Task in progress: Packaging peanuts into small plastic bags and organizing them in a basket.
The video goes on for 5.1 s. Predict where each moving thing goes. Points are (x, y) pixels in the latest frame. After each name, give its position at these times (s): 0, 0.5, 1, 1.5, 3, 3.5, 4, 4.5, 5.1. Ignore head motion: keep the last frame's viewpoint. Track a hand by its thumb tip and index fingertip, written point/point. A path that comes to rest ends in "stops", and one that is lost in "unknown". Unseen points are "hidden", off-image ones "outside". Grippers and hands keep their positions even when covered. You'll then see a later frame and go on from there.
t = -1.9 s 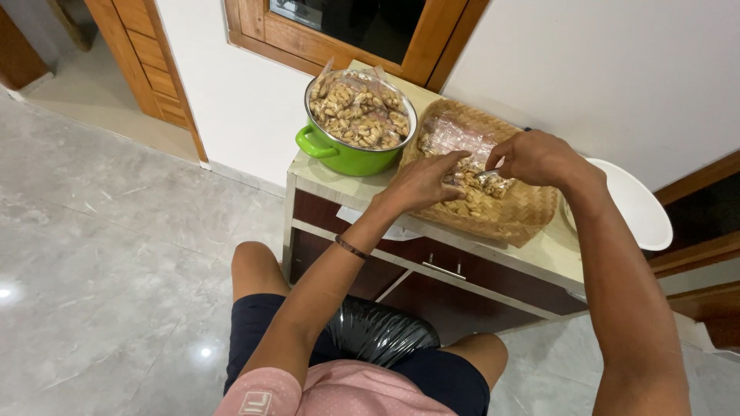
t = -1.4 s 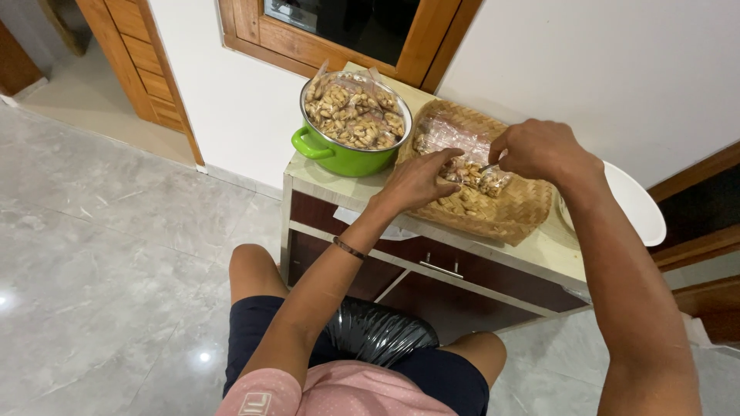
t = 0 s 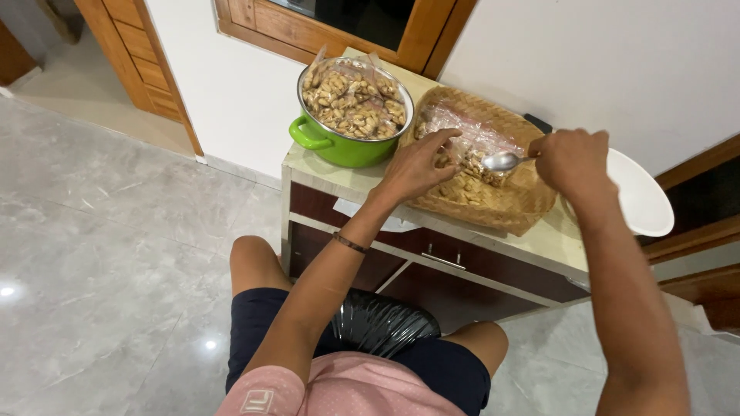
metal spoon: (518, 159) (533, 158) (524, 151) (497, 146) (523, 169) (508, 160) (481, 175) (508, 165) (518, 118)
right hand: (548, 152)/(528, 160) (554, 171)/(544, 164) (544, 169)/(533, 162) (491, 168)/(492, 163) (552, 189)/(531, 197) (527, 186)/(511, 187) (488, 201)/(475, 199) (527, 187)/(511, 187) (533, 145)/(517, 150)

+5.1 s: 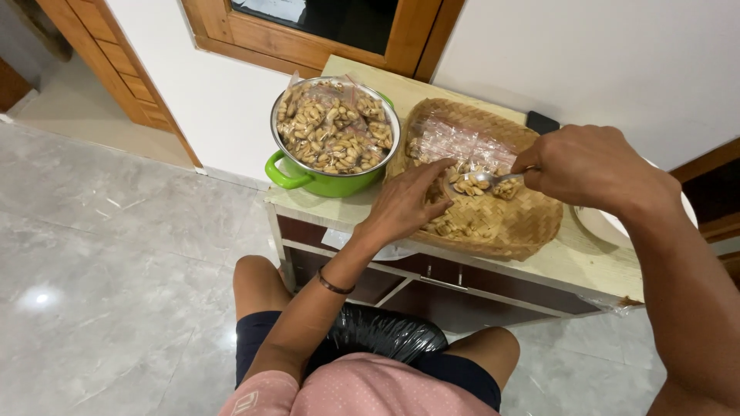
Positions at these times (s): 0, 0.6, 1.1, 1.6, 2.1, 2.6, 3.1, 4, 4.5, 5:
metal spoon: (504, 177) (505, 208) (468, 249) (468, 249) (468, 249) (468, 249) (468, 249) (468, 249) (449, 219) (437, 219)
small plastic bag of peanuts: (443, 185) (440, 183) (438, 181) (438, 179) (446, 190) (446, 185) (437, 170) (429, 161) stops
left hand: (451, 204)/(454, 161) (449, 203)/(451, 158) (445, 205)/(451, 162) (450, 208)/(452, 163) (445, 191)/(446, 184) (450, 209)/(451, 180) (446, 181)/(441, 151) (448, 236)/(439, 230) (448, 237)/(439, 229) (364, 159)/(351, 145)
right hand: (532, 175)/(516, 176) (529, 208)/(519, 211) (472, 208)/(467, 199) (451, 189)/(453, 185) (455, 188)/(461, 175) (456, 186)/(465, 170) (489, 167)/(475, 147) (494, 164)/(485, 138) (472, 228)/(464, 223) (465, 212)/(453, 206)

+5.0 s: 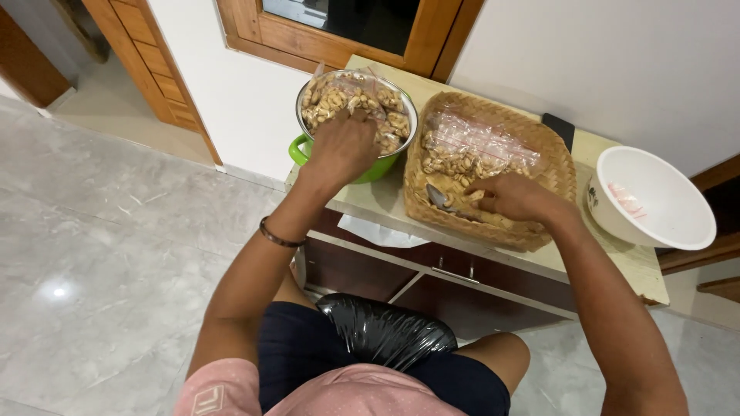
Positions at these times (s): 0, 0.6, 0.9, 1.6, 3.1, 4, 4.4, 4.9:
small plastic bag of peanuts: (356, 125) (447, 157) (465, 166) (472, 175) (479, 169) (456, 165) (464, 166) hidden
small plastic bag of peanuts: hidden hidden hidden hidden hidden (339, 108) (346, 92) (449, 138)
left hand: (382, 150)/(369, 137) (437, 168)/(447, 150) (459, 188)/(463, 157) (462, 181)/(467, 169) (463, 167)/(465, 140) (348, 129)/(348, 106) (363, 110)/(367, 88) (438, 154)/(449, 123)
right hand: (479, 203)/(467, 198) (445, 175)/(443, 135) (476, 165)/(476, 156) (490, 173)/(488, 167) (494, 161)/(492, 154) (474, 163)/(468, 160) (496, 162)/(492, 155) (477, 155)/(473, 143)

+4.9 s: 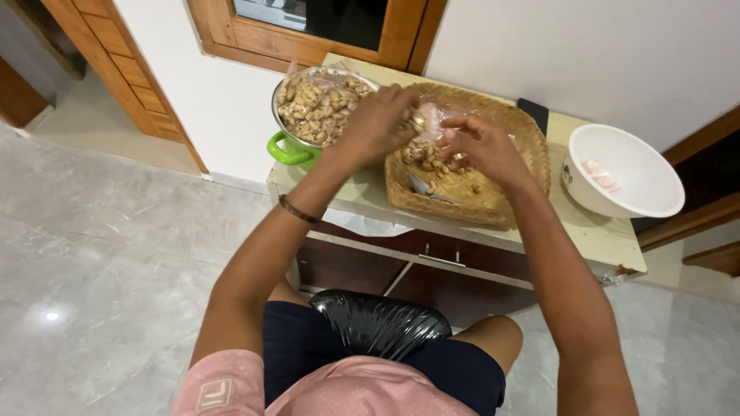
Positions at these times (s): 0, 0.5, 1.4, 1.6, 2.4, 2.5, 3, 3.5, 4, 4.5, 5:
small plastic bag of peanuts: (421, 122) (471, 143) (478, 156) (478, 156) hidden hidden hidden hidden hidden hidden hidden
small plastic bag of peanuts: hidden (364, 116) (376, 117) (380, 113) (469, 147) (492, 152) (507, 166) (500, 170) stops
small plastic bag of peanuts: hidden hidden hidden hidden hidden hidden hidden hidden (318, 102) (325, 104) (435, 145)
left hand: (412, 139)/(419, 108) (435, 159)/(438, 138) (373, 117)/(381, 104) (383, 96)/(381, 102) (461, 135)/(460, 134) (451, 138)/(449, 134) (441, 134)/(444, 132) (368, 91)/(370, 74) (321, 109)/(323, 89) (322, 87)/(328, 76) (430, 117)/(439, 118)
right hand: (447, 135)/(444, 126) (493, 136)/(494, 134) (495, 146)/(493, 143) (482, 142)/(483, 142) (485, 148)/(485, 136) (503, 152)/(504, 144) (518, 163)/(513, 160) (521, 154)/(512, 145) (432, 213)/(447, 215) (431, 212)/(446, 217) (433, 213)/(441, 209)

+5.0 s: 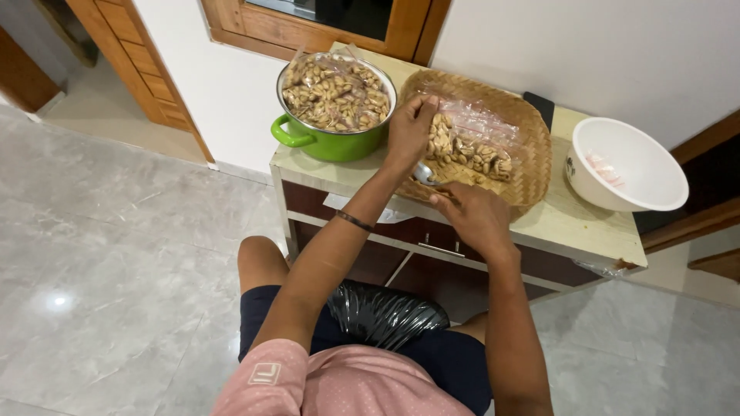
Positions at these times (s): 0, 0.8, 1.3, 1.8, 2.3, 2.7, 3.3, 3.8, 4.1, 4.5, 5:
metal spoon: (436, 184) (436, 184) (436, 184) (436, 184) (436, 184) (436, 184) (436, 184) (436, 184) (433, 170) (436, 171) (501, 125)
small plastic bag of peanuts: (438, 129) (455, 129) (461, 135) (460, 135) (461, 139) (457, 140) (443, 134) (442, 132) (434, 130) stops
left hand: (433, 101)/(443, 103) (450, 124)/(454, 98) (453, 149)/(456, 142) (446, 142)/(450, 126) (450, 134)/(453, 125) (444, 135)/(450, 128) (425, 121)/(432, 94) (425, 112)/(434, 93) stops
right hand: (433, 197)/(442, 194) (463, 137)/(474, 110) (471, 131)/(487, 105) (472, 134)/(487, 107) (474, 136)/(488, 100) (467, 137)/(473, 129) (466, 159)/(466, 146) (474, 149)/(474, 133) (437, 179)/(438, 177) (443, 180)/(440, 174) (505, 121)/(517, 98)

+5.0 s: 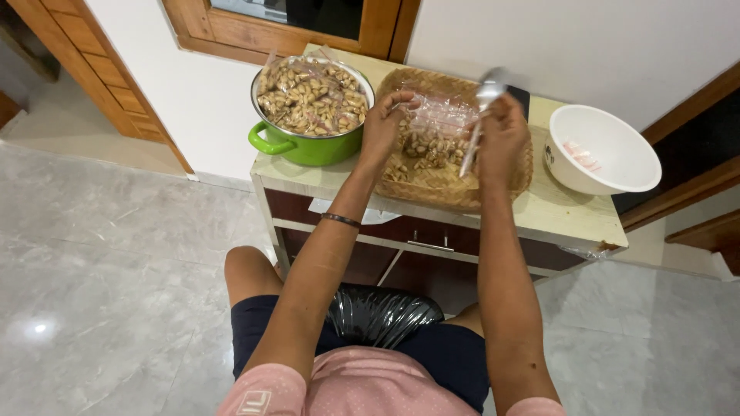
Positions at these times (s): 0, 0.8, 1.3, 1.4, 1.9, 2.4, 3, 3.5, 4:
metal spoon: (480, 121) (504, 187) (515, 216) (518, 217) hidden hidden (517, 213) stops
small plastic bag of peanuts: (468, 148) (468, 148) (468, 148) (468, 148) (468, 148) (468, 148) (468, 148) (468, 148) (484, 152)
small plastic bag of peanuts: (416, 129) (420, 136) (420, 138) (421, 137) (425, 136) (420, 133) (419, 136) (421, 139) (433, 141)
left hand: (400, 109)/(410, 92) (412, 125)/(424, 110) (416, 126)/(424, 109) (416, 125)/(424, 108) (419, 127)/(424, 101) (416, 112)/(414, 94) (416, 119)/(418, 112) (427, 129)/(422, 119) (436, 126)/(442, 115)
right hand: (484, 115)/(493, 92) (528, 187)/(526, 184) (519, 182)/(518, 186) (520, 182)/(517, 185) (447, 138)/(441, 95) (432, 133)/(433, 114) (420, 135)/(412, 116) (426, 180)/(421, 174) (492, 141)/(483, 131)

